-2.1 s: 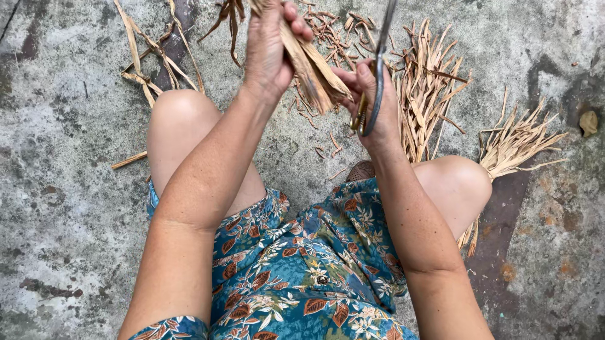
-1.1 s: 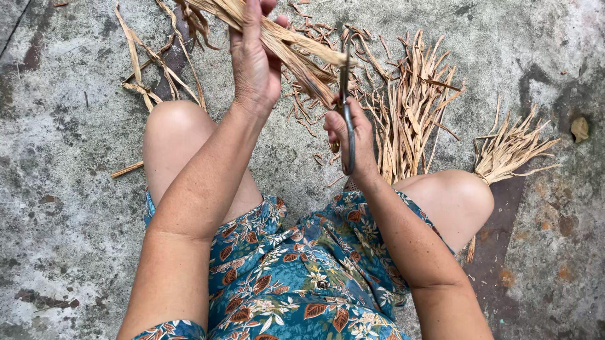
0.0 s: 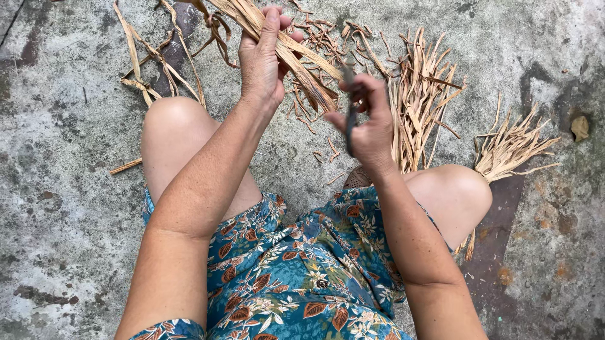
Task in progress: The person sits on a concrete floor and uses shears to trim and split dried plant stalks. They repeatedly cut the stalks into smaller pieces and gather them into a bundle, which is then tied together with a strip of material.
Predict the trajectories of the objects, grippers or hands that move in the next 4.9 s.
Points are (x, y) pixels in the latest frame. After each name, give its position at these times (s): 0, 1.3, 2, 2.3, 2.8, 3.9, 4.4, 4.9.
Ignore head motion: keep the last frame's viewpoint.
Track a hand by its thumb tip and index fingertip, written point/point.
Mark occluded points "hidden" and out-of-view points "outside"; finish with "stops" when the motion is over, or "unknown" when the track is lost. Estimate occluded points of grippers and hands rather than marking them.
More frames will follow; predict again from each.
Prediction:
metal shears: (351, 102) (385, 75) (353, 91) (357, 85) (397, 67) (313, 112) (311, 152) (401, 73)
bunch of dried stalks: (263, 30) (280, 39) (271, 37) (279, 45) (285, 44) (283, 45) (254, 34) (245, 63)
left hand: (273, 17)/(278, 13) (290, 22)/(290, 36) (285, 22)/(289, 27) (297, 32)/(300, 36) (309, 39)/(310, 43) (289, 17)/(296, 32) outside (233, 30)/(266, 70)
right hand: (330, 111)/(353, 81) (354, 90)/(368, 78) (341, 94)/(335, 94) (346, 88)/(336, 96) (365, 73)/(379, 62) (306, 130)/(316, 112) (308, 170)/(312, 160) (370, 83)/(385, 74)

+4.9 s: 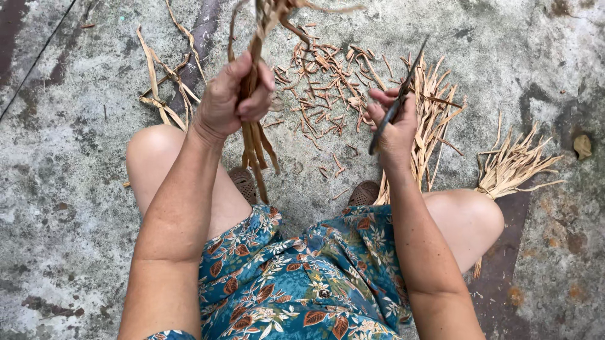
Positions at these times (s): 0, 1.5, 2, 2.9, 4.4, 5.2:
metal shears: (401, 94) (363, 89) (363, 93) (377, 94) (357, 98) (445, 106)
bunch of dried stalks: (251, 85) (302, 94) (264, 73) (302, 104) (291, 96) (236, 93)
left hand: (241, 56)/(270, 92) (326, 97)/(321, 91) (287, 66)/(282, 70) (324, 103)/(323, 100) (308, 65)/(318, 67) (230, 33)/(240, 46)
right hand: (370, 104)/(385, 95) (337, 104)/(350, 97) (337, 115)/(350, 102) (352, 108)/(361, 100) (333, 117)/(343, 110) (422, 115)/(433, 105)

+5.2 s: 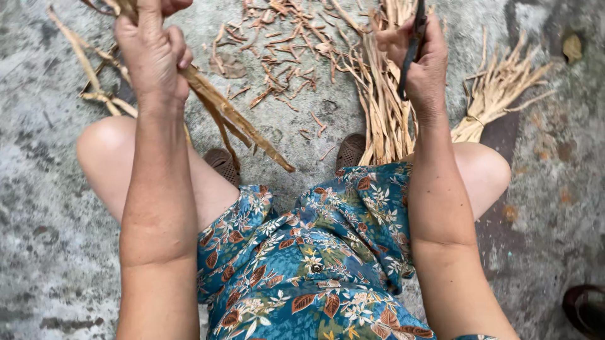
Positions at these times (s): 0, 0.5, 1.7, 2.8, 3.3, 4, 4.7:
metal shears: (417, 33) (434, 76) (393, 72) (338, 64) (339, 59) (359, 52) (369, 46)
bunch of dried stalks: (180, 66) (242, 73) (274, 40) (247, 53) (251, 56) (235, 52) (241, 51)
left hand: outside/(166, 6) (256, 8)/(267, 18) (288, 24)/(311, 21) (269, 36)/(272, 31) (268, 28)/(274, 35) (253, 23)/(259, 27) (272, 32)/(268, 35)
right hand: (393, 49)/(403, 35) (411, 91)/(421, 84) (382, 99)/(395, 73) (325, 97)/(335, 61) (323, 92)/(331, 58) (337, 80)/(347, 50) (345, 70)/(353, 50)

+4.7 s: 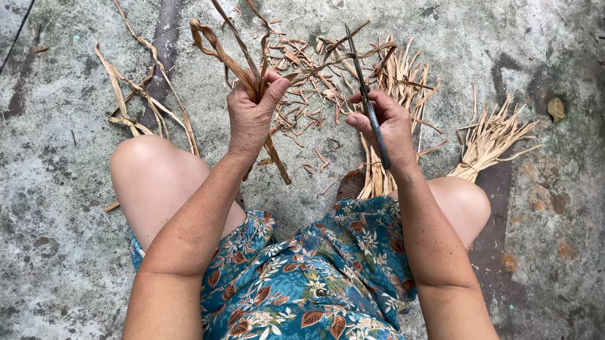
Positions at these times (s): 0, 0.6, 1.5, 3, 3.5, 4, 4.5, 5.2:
metal shears: (367, 99) (343, 113) (338, 115) (350, 117) (363, 106) (381, 94) (315, 124) (372, 77)
bunch of dried stalks: (255, 96) (255, 98) (258, 99) (279, 106) (289, 111) (285, 118) (261, 104) (222, 94)
left hand: (283, 83)/(280, 85) (275, 77)/(278, 78) (288, 85)/(284, 82) (308, 108)/(300, 101) (309, 112)/(312, 105) (305, 120)/(318, 114) (274, 106)/(296, 105) (237, 93)/(258, 107)
right hand: (345, 117)/(353, 101) (331, 135)/(335, 117) (327, 135)/(328, 125) (335, 137)/(347, 112) (345, 129)/(353, 103) (362, 116)/(365, 104) (325, 128)/(300, 132) (348, 80)/(356, 76)

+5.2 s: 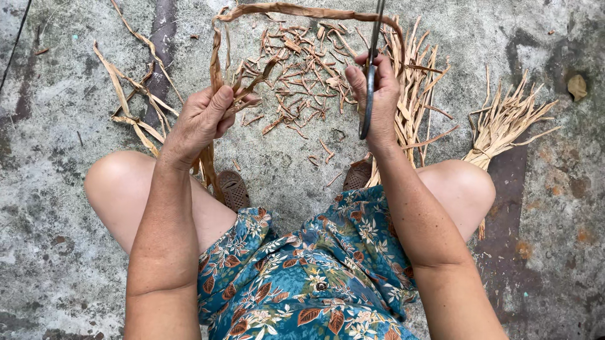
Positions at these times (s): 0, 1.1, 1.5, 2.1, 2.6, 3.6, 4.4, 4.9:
metal shears: (372, 64) (323, 89) (284, 127) (318, 133) (407, 104) (424, 130) (450, 110) (440, 143)
bunch of dried stalks: (217, 90) (205, 99) (241, 96) (290, 108) (396, 119) (415, 133) (439, 107) (410, 123)
thin reddish-brown stalk strip: (425, 143) (425, 143) (425, 143) (425, 143) (425, 143) (425, 143) (321, 106) hidden
left hand: (231, 88)/(255, 101) (204, 85)/(227, 80) (205, 59)/(236, 70) (253, 45)/(273, 70) (289, 56)/(286, 52) (157, 97)/(160, 90) (320, 111)/(326, 110) (257, 112)/(240, 105)
right hand: (346, 68)/(355, 63) (295, 110)/(303, 87) (272, 150)/(282, 126) (311, 153)/(300, 137) (384, 106)/(398, 95) (403, 128)/(412, 125) (434, 121)/(443, 115) (423, 143)/(445, 142)

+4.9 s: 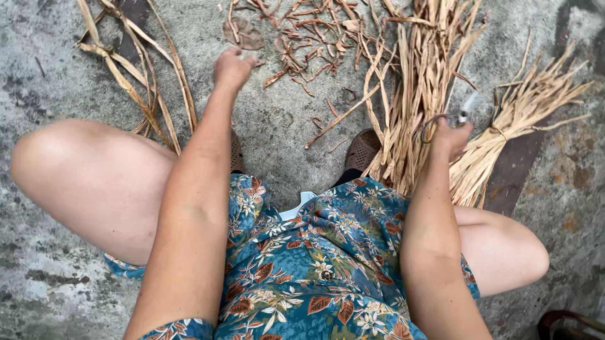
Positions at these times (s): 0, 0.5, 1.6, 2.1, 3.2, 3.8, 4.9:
metal shears: (458, 117) (326, 115) (423, 60) (408, 15) (373, 38) (369, 33) (319, 123)
bunch of dried stalks: (137, 66) (144, 85) (182, 30) outside outside outside outside
left hand: (256, 54)/(236, 42) (156, 101)/(123, 109) (214, 37)/(204, 26) outside outside outside outside
right hand: (439, 114)/(463, 117) (327, 126)/(335, 111) (408, 86)/(420, 75) (364, 40)/(389, 21) (347, 56)/(359, 49) (334, 47)/(345, 29) (303, 138)/(312, 132)

